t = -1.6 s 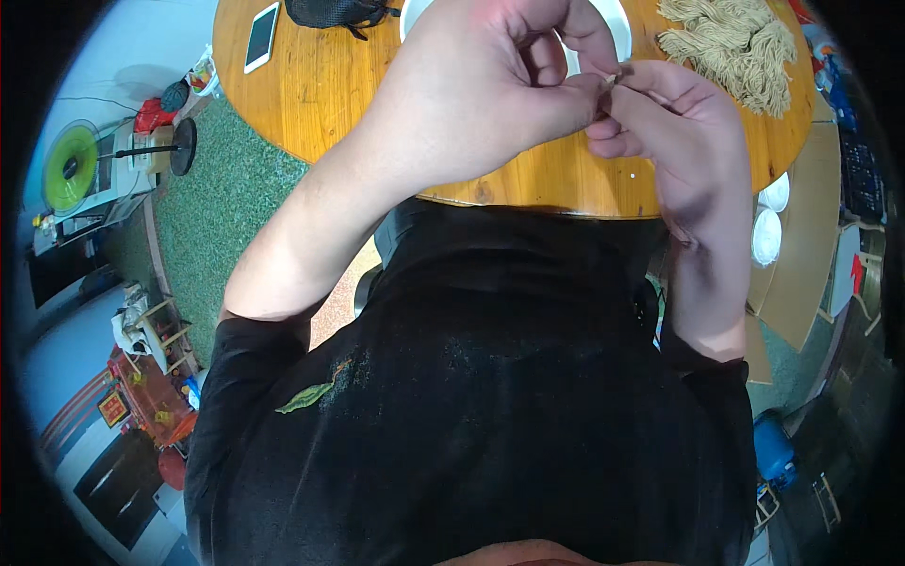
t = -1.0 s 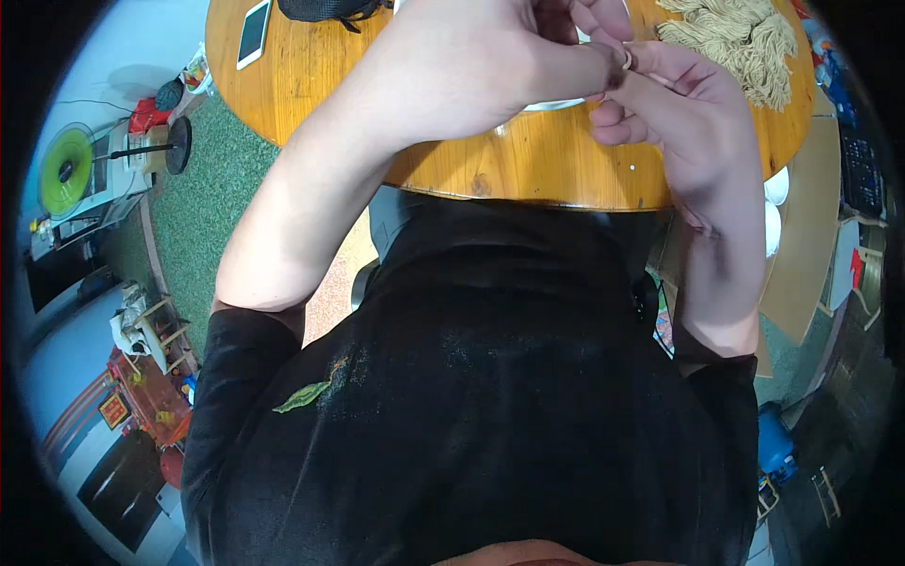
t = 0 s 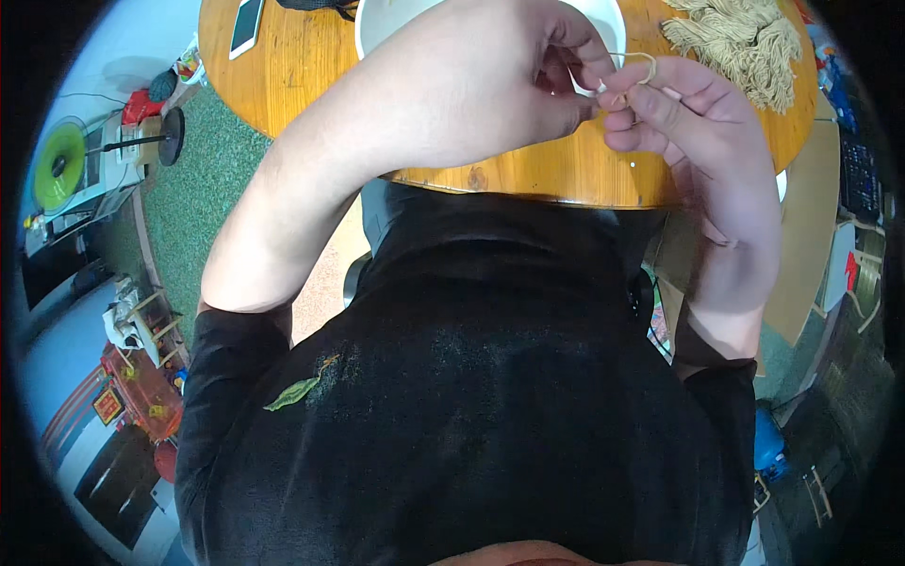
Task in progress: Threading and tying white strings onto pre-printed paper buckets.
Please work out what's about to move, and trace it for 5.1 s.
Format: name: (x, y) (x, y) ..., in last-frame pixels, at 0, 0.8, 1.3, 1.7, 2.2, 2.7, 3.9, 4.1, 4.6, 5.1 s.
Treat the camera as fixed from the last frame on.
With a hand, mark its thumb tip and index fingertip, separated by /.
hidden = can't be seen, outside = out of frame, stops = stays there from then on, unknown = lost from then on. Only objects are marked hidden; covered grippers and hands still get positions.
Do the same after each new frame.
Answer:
orange printed paper bucket: (410, 21) (428, 36) (424, 35) (427, 33) (429, 26) (426, 25) (533, 60) (565, 61) hidden hidden
beige string: (648, 64) (628, 103) (631, 79) (628, 78) (630, 77) (639, 62) outside hidden hidden hidden
left hand: (582, 108)/(582, 88) (597, 111)/(600, 104) (607, 88)/(616, 67) (609, 90)/(604, 82) (607, 89)/(597, 86) (585, 71)/(577, 85) (457, 139)/(452, 96) (400, 83)/(417, 51) (460, 103)/(436, 83) (458, 103)/(435, 83)
right hand: (636, 90)/(605, 79) (637, 125)/(639, 104) (622, 95)/(638, 84) (615, 95)/(638, 85) (621, 104)/(651, 81) (657, 101)/(683, 72) (592, 235)/(723, 84) (548, 239)/(745, 57) unknown

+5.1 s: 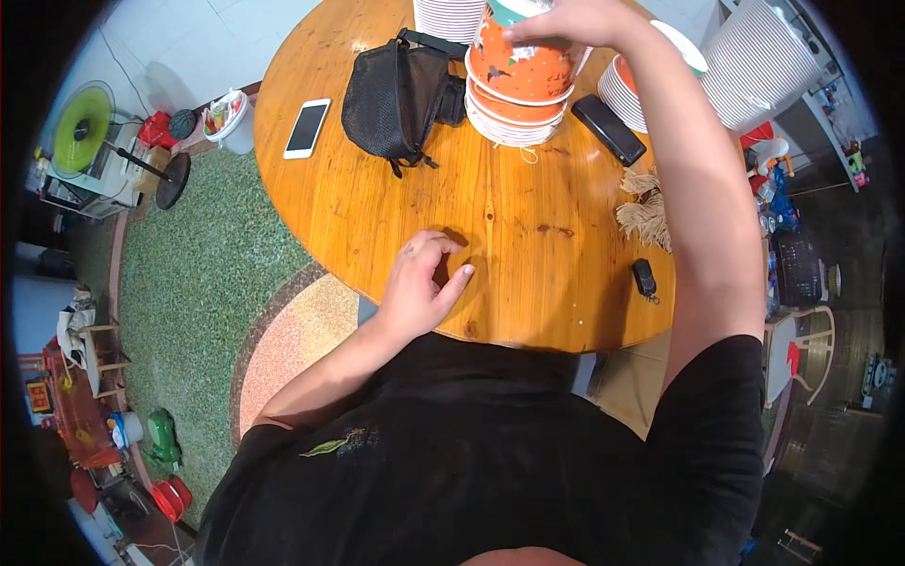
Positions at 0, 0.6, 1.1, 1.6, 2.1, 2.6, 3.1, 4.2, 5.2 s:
orange printed paper bucket: (676, 57) (676, 57) (655, 66) (657, 46) (683, 46) (504, 209) (489, 230) (493, 222) (486, 224)
left hand: (468, 269)/(454, 250) (470, 272)/(459, 251) (470, 270)/(459, 250) (469, 266)/(457, 248) (466, 272)/(451, 246) (483, 296)/(483, 258) (461, 307)/(480, 286) (471, 302)/(493, 285) (475, 309)/(489, 288)
right hand: (512, 36)/outside (494, 40)/outside (647, 31)/(705, 42) (647, 13)/(706, 16) (748, 79)/(762, 73) (567, 246)/(579, 201) (515, 303)/(564, 192) (648, 184)/(650, 183) (637, 196)/(636, 199)

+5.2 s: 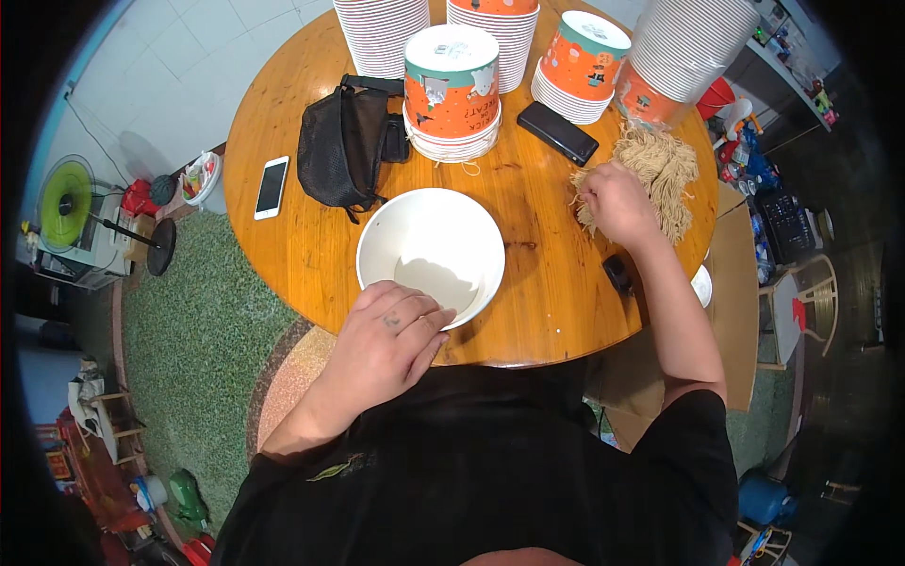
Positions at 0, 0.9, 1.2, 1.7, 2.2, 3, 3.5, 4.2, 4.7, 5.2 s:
orange printed paper bucket: (430, 259) (432, 266) (431, 266) (453, 251) (453, 251) (453, 251) (493, 246) (498, 276) (486, 266) (481, 262)
beige string: (577, 195) (535, 218) (535, 239) (601, 280) (485, 302) (500, 301) (547, 280) (534, 266) (531, 242) (498, 285)
left hand: (440, 339)/(449, 317) (443, 344)/(446, 319) (444, 347)/(447, 323) (481, 334)/(498, 298) (474, 312)/(470, 301) (490, 312)/(482, 307) (524, 331)/(531, 289) (464, 283)/(472, 265) (449, 281)/(462, 247) (472, 296)/(475, 275)
right hand: (595, 194)/(595, 197) (547, 213)/(551, 212) (523, 243)/(517, 244) (481, 316)/(484, 311) (488, 312)/(488, 311) (498, 313)/(502, 299) (561, 274)/(557, 270) (536, 276)/(541, 270) (533, 250)/(535, 244) (498, 290)/(512, 284)

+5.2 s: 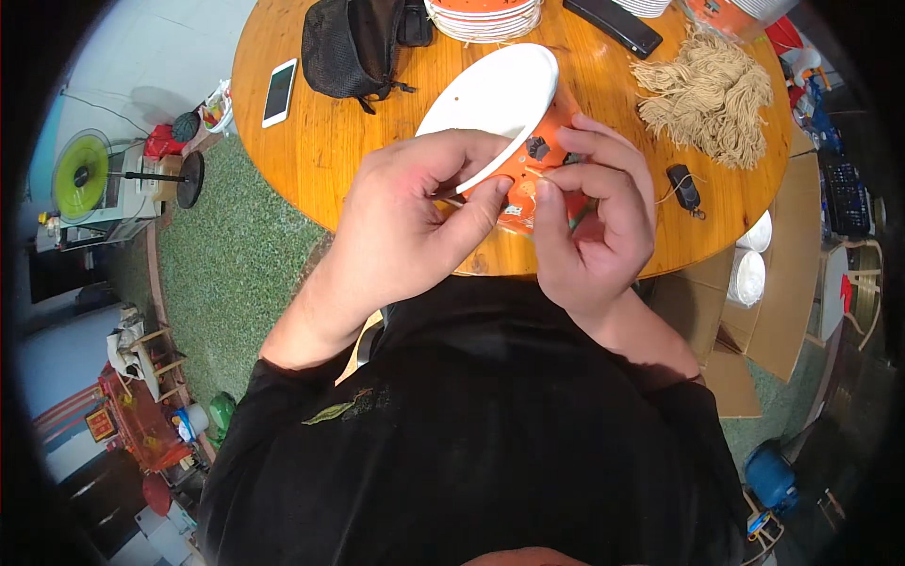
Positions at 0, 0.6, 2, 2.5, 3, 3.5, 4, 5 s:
orange printed paper bucket: (512, 134) (517, 134) (525, 160) (507, 203) (493, 212) (522, 246) (514, 238) (500, 196)
beige string: (539, 174) (541, 172) (537, 202) (514, 218) (498, 194) (465, 179) (479, 163) (462, 163)
left hand: (502, 186)/(507, 159) (513, 196)/(519, 151) (492, 169)/(503, 168) (470, 188)/(482, 176) (471, 203)/(488, 176) (467, 187)/(474, 168) (465, 175)/(465, 176) (451, 166)/(463, 165)
right hand: (538, 181)/(557, 173) (540, 183)/(561, 175) (556, 221)/(567, 213) (544, 223)/(552, 217) (532, 187)/(528, 180) (487, 175)/(482, 172) (525, 147)/(523, 135) (476, 188)/(484, 181)

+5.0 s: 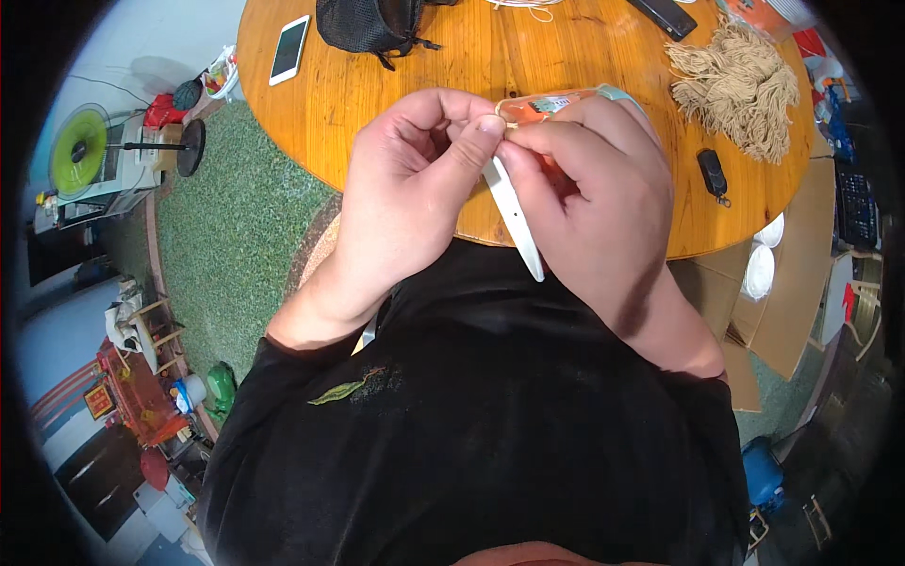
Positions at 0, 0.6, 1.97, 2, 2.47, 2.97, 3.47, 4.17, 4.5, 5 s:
orange printed paper bucket: (554, 156) (552, 171) (540, 214) (541, 214) (532, 220) (524, 219) (539, 211) (536, 219) (547, 225) (545, 196)
beige string: (506, 119) (488, 129) (499, 144) (500, 144) (493, 147) (495, 151) (501, 148) (506, 164) (516, 177) (511, 172)
left hand: (494, 121)/(506, 122) (464, 129)/(469, 106) (473, 152)/(472, 123) (474, 154)/(474, 124) (470, 156)/(468, 127) (470, 163)/(468, 133) (486, 164)/(485, 137) (491, 180)/(494, 150) (502, 198)/(507, 150) (496, 185)/(500, 133)
right hand: (519, 147)/(531, 140) (515, 159)/(531, 162) (548, 163)/(542, 155) (546, 165)/(542, 158) (541, 165)/(540, 150) (534, 160)/(535, 147) (535, 142)/(536, 133) (512, 160)/(522, 147) (508, 142)/(515, 133) (527, 188)/(527, 161)

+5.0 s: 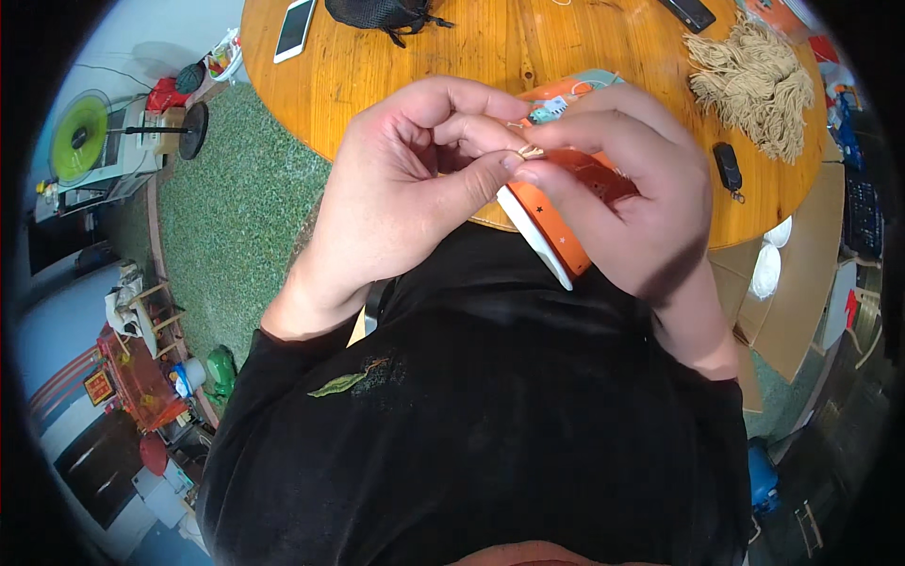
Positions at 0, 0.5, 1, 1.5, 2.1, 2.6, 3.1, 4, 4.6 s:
orange printed paper bucket: (566, 177) (569, 134) (569, 141) (563, 160) (557, 135) (567, 134) (551, 151) (537, 149) (579, 146)
beige string: (530, 150) (555, 139) (543, 135) (537, 154) (517, 180) (602, 133) (515, 190) (534, 193) (575, 213)
left hand: (514, 163)/(520, 109) (507, 156)/(517, 110) (507, 149)/(511, 97) (509, 166)/(518, 109) (490, 165)/(491, 89) (513, 190)/(526, 170) (479, 182)/(477, 178) (478, 222)/(478, 211) (511, 239)/(523, 230)
right hand: (547, 168)/(549, 139) (542, 175)/(552, 171) (542, 177)/(542, 160) (548, 161)/(555, 134) (543, 178)/(544, 171) (545, 198)/(545, 184) (547, 198)/(550, 186) (585, 162)/(583, 140) (560, 256)/(581, 245)

